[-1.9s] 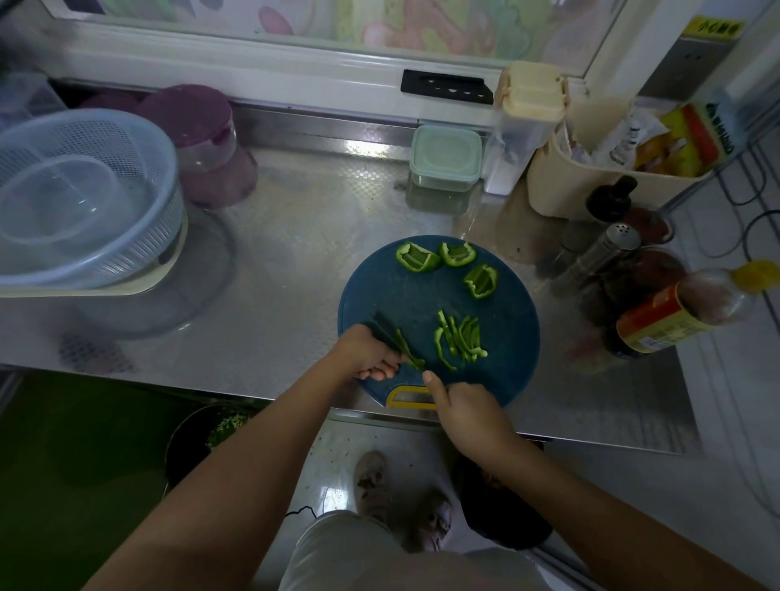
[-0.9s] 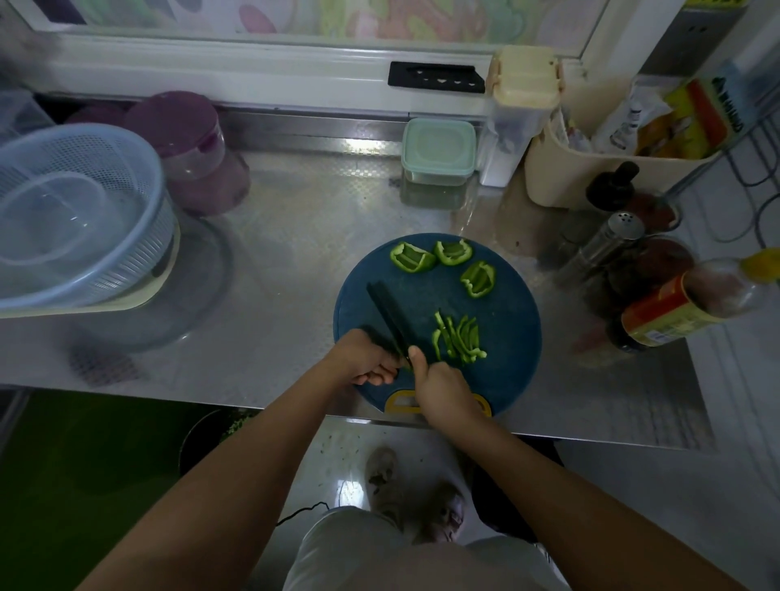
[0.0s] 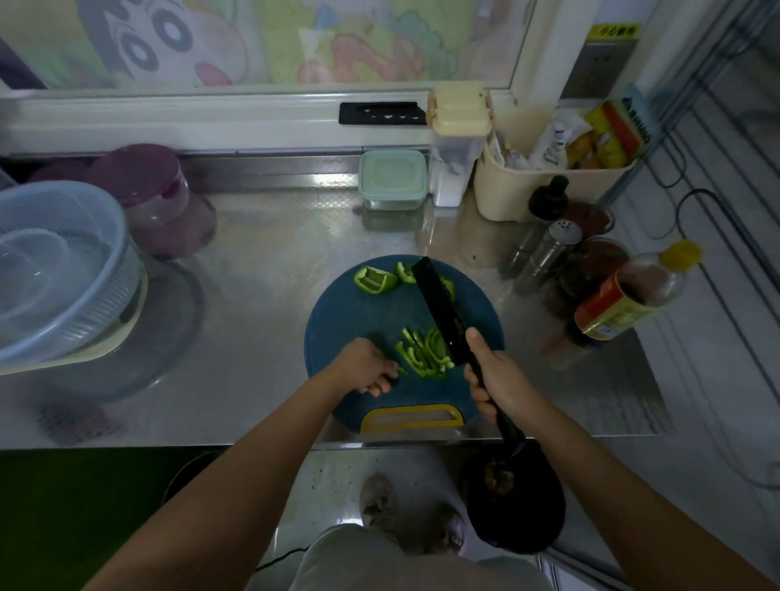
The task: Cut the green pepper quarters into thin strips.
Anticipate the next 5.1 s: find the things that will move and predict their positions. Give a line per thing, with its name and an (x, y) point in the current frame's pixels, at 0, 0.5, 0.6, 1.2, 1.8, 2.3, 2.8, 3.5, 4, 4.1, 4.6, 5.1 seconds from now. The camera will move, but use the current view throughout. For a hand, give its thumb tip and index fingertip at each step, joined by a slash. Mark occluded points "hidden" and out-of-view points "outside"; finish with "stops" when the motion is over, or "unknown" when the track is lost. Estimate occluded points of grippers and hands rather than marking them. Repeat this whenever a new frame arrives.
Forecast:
black kitchen knife: (447, 318) (483, 327) (482, 329) (413, 347) (439, 288) (459, 300) (460, 298) (418, 298) (390, 314) (383, 318) (387, 337) (387, 383)
green pepper quarter: (375, 280) (375, 280) (375, 280) (375, 280) (375, 280) (375, 280) (376, 283) (362, 360) (383, 388) (378, 377) (368, 388) (372, 378)
pile of green pepper strips: (425, 352) (442, 353) (444, 354) (443, 350) (443, 350) (443, 350) (443, 350) (427, 346) (442, 353) stops
left hand: (397, 367)/(394, 380) (426, 373)/(429, 373) (424, 367)/(423, 364) (400, 438)/(399, 430) (429, 437)/(424, 423) (371, 298)/(366, 300) (363, 283)/(358, 283) (367, 344)/(371, 346) (397, 375)/(398, 370) (404, 397)/(397, 367) (381, 399)/(368, 380) (387, 387)/(370, 369)
right hand: (464, 330)/(474, 379) (501, 338)/(505, 384) (499, 338)/(505, 384) (437, 389)/(449, 387) (461, 334)/(470, 338) (475, 343)/(484, 346) (475, 343)/(487, 349) (425, 348)/(444, 358) (398, 373)/(410, 377) (398, 375)/(404, 373) (393, 362)/(412, 390) (414, 412)/(425, 424)

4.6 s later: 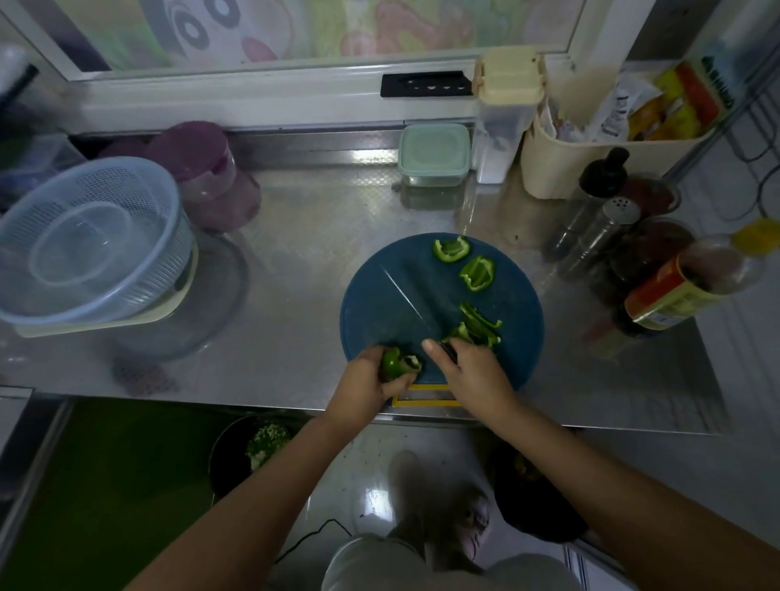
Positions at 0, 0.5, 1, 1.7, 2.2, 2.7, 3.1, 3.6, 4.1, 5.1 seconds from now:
black kitchen knife: (420, 314) (419, 361) (417, 357) (410, 357) (403, 346) (426, 327) (403, 363) (406, 362) (386, 336) (405, 356)
right hand: (426, 340)/(444, 369) (445, 390)/(455, 404) (443, 388)/(456, 401) (429, 387)/(447, 400) (418, 378)/(438, 390) (443, 348)/(456, 399) (430, 383)/(440, 409) (426, 393)/(445, 410) (405, 360)/(424, 392) (426, 385)/(443, 402)

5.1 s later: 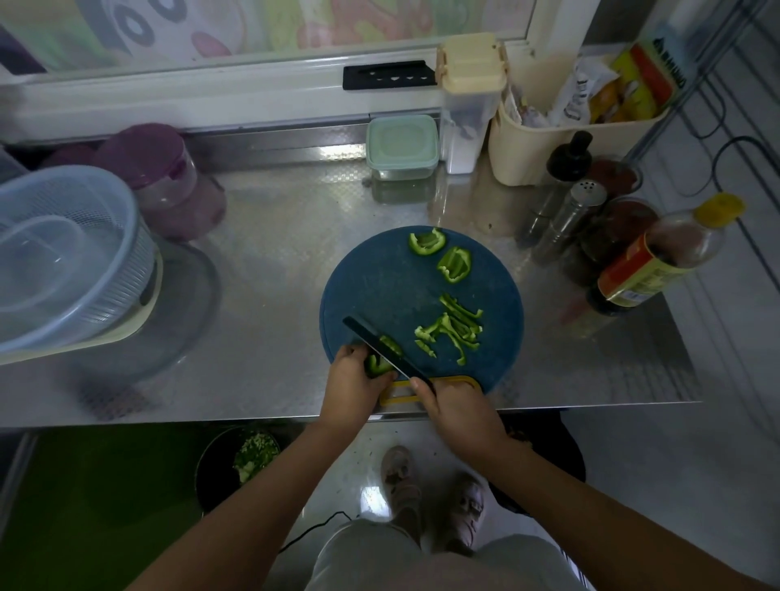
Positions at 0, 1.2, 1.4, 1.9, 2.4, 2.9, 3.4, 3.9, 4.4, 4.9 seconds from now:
black kitchen knife: (389, 353) (386, 350) (385, 349) (367, 329) (413, 319) (384, 354) (387, 352) (370, 340) (408, 322) (395, 333)
left hand: (391, 369)/(380, 354) (394, 369)/(381, 344) (393, 370)/(380, 344) (387, 367)/(378, 356) (395, 377)/(379, 339) (396, 378)/(379, 345) (398, 377)/(377, 343) (395, 378)/(374, 348) (402, 370)/(380, 336) (402, 372)/(381, 336)
right hand: (412, 381)/(430, 396) (422, 369)/(427, 392) (425, 431)/(431, 370) (385, 354)/(400, 370) (434, 348)/(448, 392) (414, 373)/(427, 404) (416, 372)/(432, 407) (392, 360)/(415, 393) (434, 344)/(460, 391) (420, 353)/(454, 394)

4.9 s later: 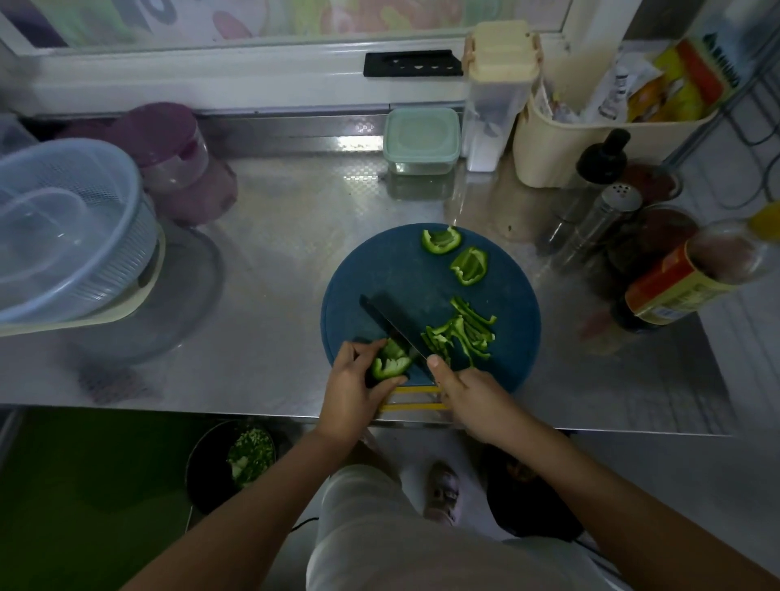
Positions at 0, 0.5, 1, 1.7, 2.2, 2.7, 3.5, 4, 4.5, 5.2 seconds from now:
black kitchen knife: (400, 334) (390, 350) (400, 336) (418, 325) (404, 345) (403, 345) (388, 324) (400, 342) (396, 345) (374, 331)
right hand: (426, 358)/(460, 407) (422, 377)/(434, 408) (423, 364)/(448, 413) (443, 346)/(462, 401) (430, 356)/(455, 409) (427, 362)/(452, 415) (406, 350)/(422, 403) (425, 357)/(446, 411) (420, 368)/(441, 423) (398, 356)/(412, 403)

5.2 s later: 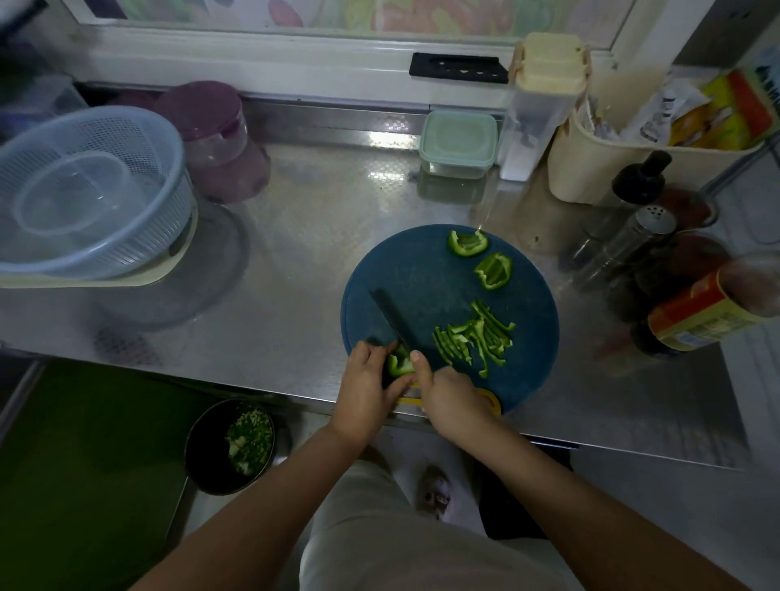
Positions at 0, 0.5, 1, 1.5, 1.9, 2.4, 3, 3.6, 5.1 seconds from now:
black kitchen knife: (394, 323) (401, 327) (415, 328) (428, 323) (423, 327) (409, 335) (413, 328) (414, 307) (414, 337)
green pepper quarter: (400, 363) (402, 362) (399, 364) (413, 344) (412, 346) (410, 347) (411, 347) (411, 345) (404, 348)
left hand: (415, 374)/(394, 339) (409, 371)/(395, 334) (407, 378)/(393, 338) (419, 358)/(406, 319) (420, 359)/(405, 319) (415, 357)/(403, 326) (418, 358)/(403, 320) (417, 353)/(407, 322) (414, 358)/(403, 339)
right hand: (415, 350)/(423, 399) (425, 356)/(432, 386) (431, 335)/(442, 390) (451, 341)/(461, 395) (445, 344)/(457, 398) (433, 367)/(441, 400) (432, 359)/(438, 404) (430, 331)/(432, 377) (431, 371)/(436, 423)

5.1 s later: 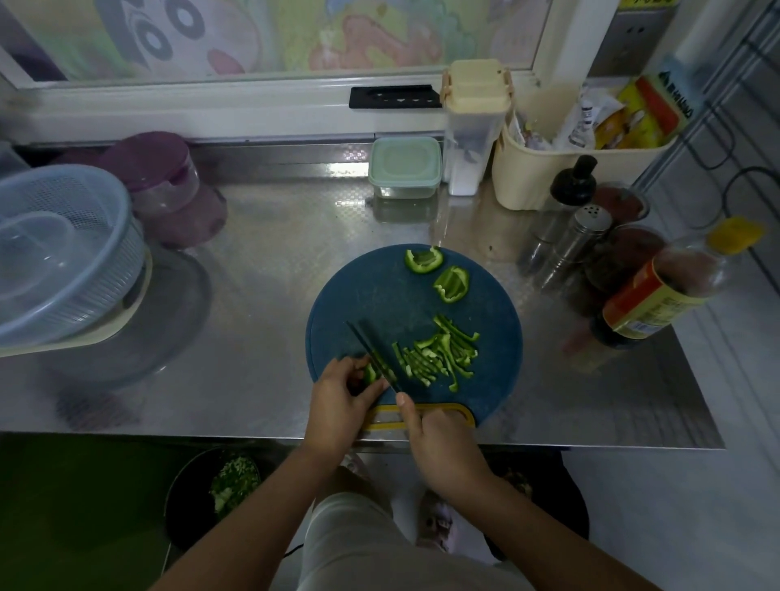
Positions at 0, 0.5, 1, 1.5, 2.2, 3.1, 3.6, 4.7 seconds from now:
black kitchen knife: (377, 359) (363, 334) (383, 341) (374, 348) (374, 366) (372, 338) (373, 348) (374, 373)
left hand: (383, 381)/(370, 363) (381, 377)/(372, 365) (385, 379)/(372, 361) (388, 382)/(367, 371) (383, 385)/(367, 376) (384, 383)/(369, 370) (380, 383)/(363, 367) (382, 384)/(364, 378)
right hand: (395, 392)/(410, 445) (378, 359)/(393, 400) (409, 367)/(430, 422) (403, 375)/(425, 433) (417, 395)/(408, 430) (395, 359)/(411, 411) (390, 380)/(417, 435) (405, 400)/(427, 449)

